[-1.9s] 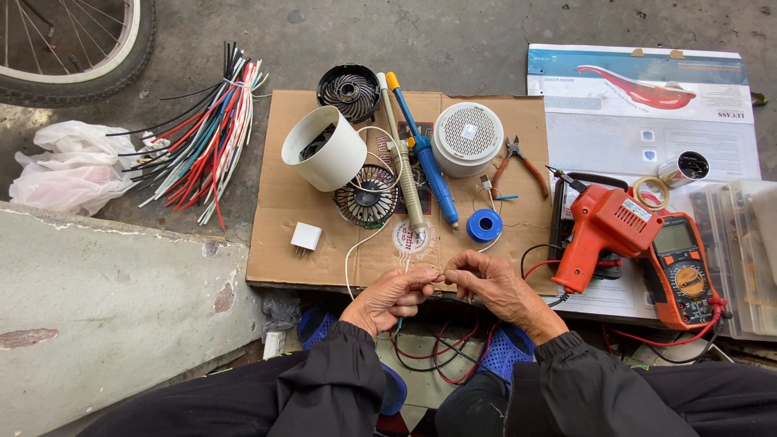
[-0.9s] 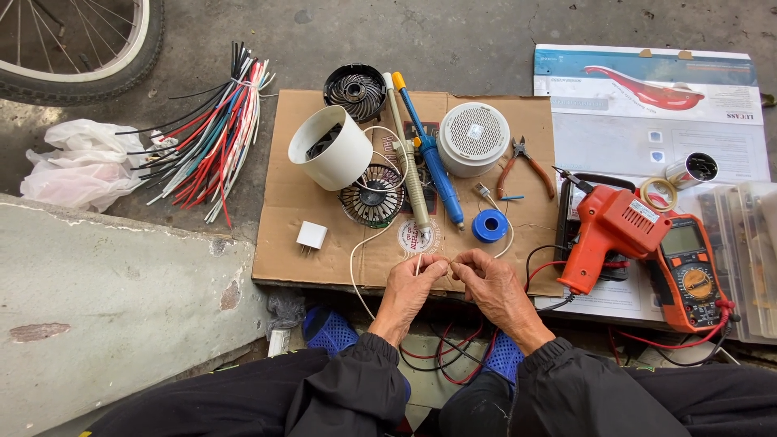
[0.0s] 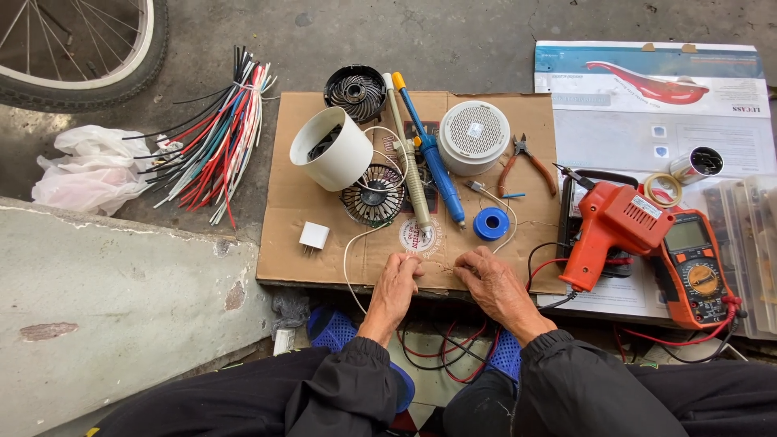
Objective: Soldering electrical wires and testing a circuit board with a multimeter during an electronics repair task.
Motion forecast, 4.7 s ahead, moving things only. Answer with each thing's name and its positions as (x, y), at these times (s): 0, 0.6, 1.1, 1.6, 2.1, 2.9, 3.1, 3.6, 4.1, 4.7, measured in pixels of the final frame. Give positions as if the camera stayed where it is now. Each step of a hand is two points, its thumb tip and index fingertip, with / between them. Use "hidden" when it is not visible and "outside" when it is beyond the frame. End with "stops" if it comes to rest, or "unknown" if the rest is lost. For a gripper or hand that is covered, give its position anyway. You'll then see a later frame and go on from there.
orange soldering gun: (617, 221) (617, 221) (617, 221) (617, 221) (617, 221) (672, 243) (592, 291) (510, 292) stops
left hand: (419, 262)/(421, 264) (427, 272)/(424, 269) (430, 272)/(429, 269) (433, 271)/(432, 267) (423, 263)/(425, 263) (425, 258)/(424, 260) stops
right hand: (458, 270)/(458, 270) (458, 266)/(456, 261) (445, 265)/(439, 253) (444, 263)/(442, 260) (582, 254)/(571, 262) (592, 264)/(595, 267) (532, 294)/(530, 304) (474, 307)/(476, 302) (474, 308)/(475, 311) (473, 307)/(473, 321)

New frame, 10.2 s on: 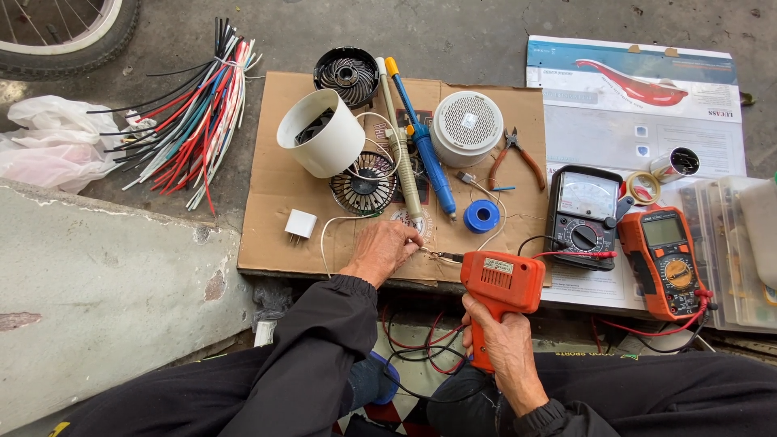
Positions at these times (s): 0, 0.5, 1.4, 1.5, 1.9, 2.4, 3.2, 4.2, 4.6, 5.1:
white spliced USB cable: (432, 254) (432, 254) (432, 256) (432, 256) (431, 255) (420, 252) (417, 251) (420, 251) (418, 251) (407, 253)
orange soldering gun: (500, 284) (503, 285) outside outside outside outside outside outside stops
small black case: hidden hidden hidden hidden hidden (715, 371) (715, 371) (715, 371) (716, 367) (751, 353)
left hand: (415, 247)/(419, 246) (416, 248)/(419, 246) (420, 251)/(420, 250) (419, 251)/(421, 250) (414, 249)/(418, 245) (406, 246)/(408, 241) (404, 247)/(407, 243) (405, 246)/(408, 241) (404, 247)/(408, 242) (393, 251)/(400, 247)
right hand: (469, 299)/(466, 310) (470, 300)/(466, 314) outside outside outside outside outside outside (711, 391)/(740, 363) (771, 355)/(754, 343)

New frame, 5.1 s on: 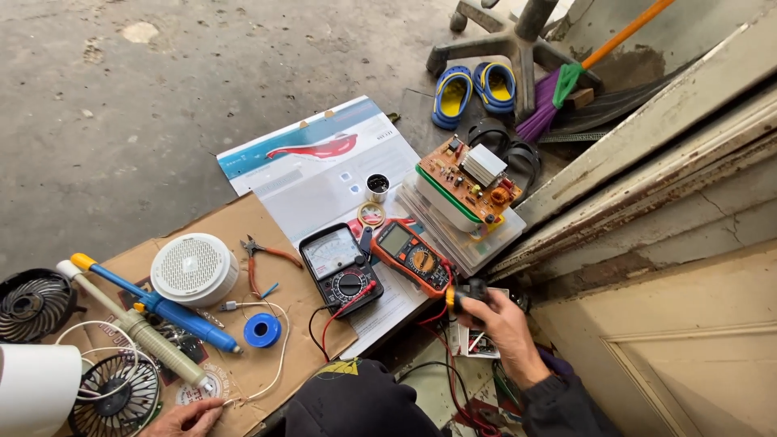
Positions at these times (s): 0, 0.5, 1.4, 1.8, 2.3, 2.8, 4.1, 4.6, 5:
orange soldering gun: outside outside outside outside outside outside outside (536, 365) (529, 305)
small black case: (471, 295) (395, 277) (401, 286) stops
white divided storage box: (476, 337) (476, 337) (485, 318) (486, 325) (474, 324) (261, 166) (279, 179) stops
right hand: (467, 298)/(467, 288) (390, 294)/(399, 269) (500, 335)/(503, 345) (506, 344)/(501, 356) (503, 342)/(506, 362) (312, 180)/(316, 192) unknown

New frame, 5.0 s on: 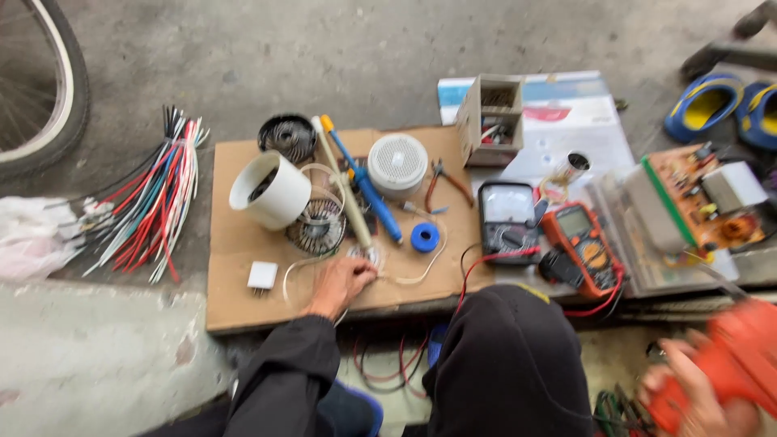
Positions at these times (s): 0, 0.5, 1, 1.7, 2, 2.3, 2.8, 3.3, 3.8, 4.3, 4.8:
orange soldering gun: (728, 358) (568, 60) (557, 58) (597, 45) (506, 265) (444, 303) (429, 296) stops
right hand: (674, 350)/(665, 346) (529, 122)/(534, 133) (527, 123)/(533, 138) (567, 117)/(573, 119) (476, 281)/(478, 295) (428, 319)/(428, 322) (417, 313)/(421, 322) stops

